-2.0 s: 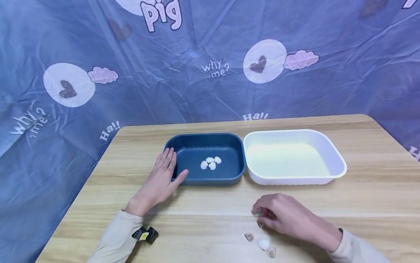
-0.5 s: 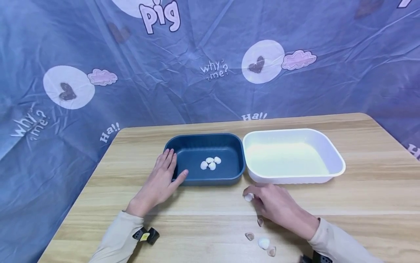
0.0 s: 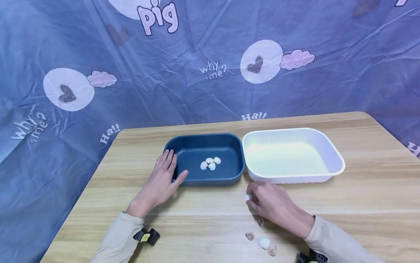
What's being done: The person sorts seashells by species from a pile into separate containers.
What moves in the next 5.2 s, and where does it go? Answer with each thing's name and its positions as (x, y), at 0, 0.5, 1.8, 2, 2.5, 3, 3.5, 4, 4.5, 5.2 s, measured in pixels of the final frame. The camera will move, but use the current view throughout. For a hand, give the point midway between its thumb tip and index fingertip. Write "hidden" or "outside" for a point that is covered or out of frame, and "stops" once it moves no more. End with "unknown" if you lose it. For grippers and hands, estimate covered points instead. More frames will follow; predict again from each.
white seashell: (248, 197) (241, 193) (202, 158) stops
right hand: (255, 202) (244, 194) (207, 157) (207, 153) (208, 155) (209, 154) (210, 155) (223, 160) (263, 221) (268, 246)

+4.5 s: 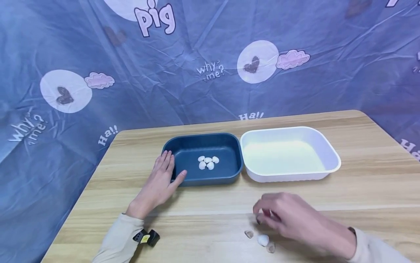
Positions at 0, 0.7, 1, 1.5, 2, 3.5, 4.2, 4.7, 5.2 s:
white seashell: (263, 240) (263, 237) (260, 234) (248, 216) (246, 209) (209, 154) stops
right hand: (261, 219) (266, 243) (263, 239) (253, 220) (251, 212) (212, 157) (210, 153) stops

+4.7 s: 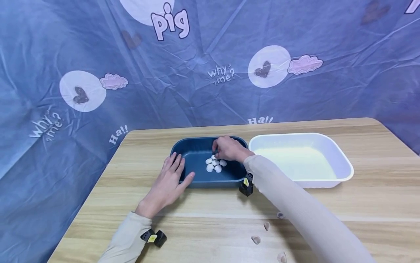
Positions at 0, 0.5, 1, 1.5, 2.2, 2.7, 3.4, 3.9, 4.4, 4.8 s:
small gray-white seashell: (281, 216) (281, 216) (281, 216) (281, 215) (281, 213) (280, 208) (299, 172) (295, 160) (288, 161) (289, 163)
right hand: (217, 155) (219, 154) (245, 171) (277, 209) (285, 218) (285, 212) (304, 176) (299, 164) (295, 164) (294, 165)

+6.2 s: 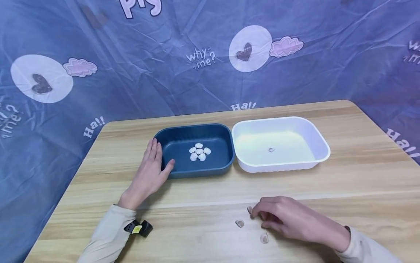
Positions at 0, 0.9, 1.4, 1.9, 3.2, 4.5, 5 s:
brown striped seashell: (240, 224) (241, 223) (244, 225) hidden (265, 191) (278, 196) (280, 196)
right hand: (262, 226) (245, 226) (246, 232) (250, 225) (269, 194) (293, 194) (282, 202)

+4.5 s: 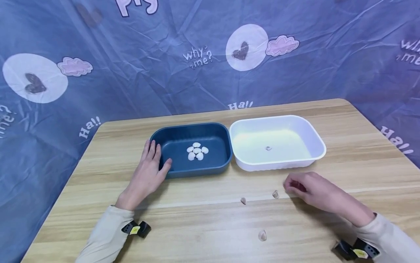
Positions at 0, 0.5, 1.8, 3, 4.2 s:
brown striped seashell: (276, 194) (277, 194) (280, 145) (273, 150) (272, 150)
right hand: (290, 192) (279, 200) (285, 149) (281, 154) (279, 175)

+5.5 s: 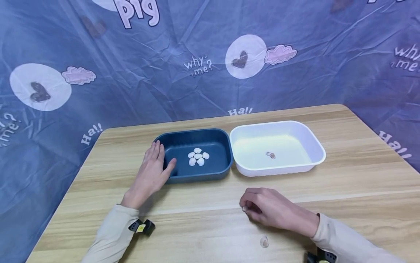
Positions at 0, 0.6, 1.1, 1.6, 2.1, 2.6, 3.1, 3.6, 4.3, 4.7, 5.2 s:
small dark brown seashell: (244, 208) (243, 205) (250, 205) (248, 207) (265, 154) (262, 154) (262, 157) stops
right hand: (250, 214) (250, 210) (256, 203) (256, 208) (273, 158) (271, 153) (273, 153) (263, 207) (262, 243) (266, 240) (268, 243)

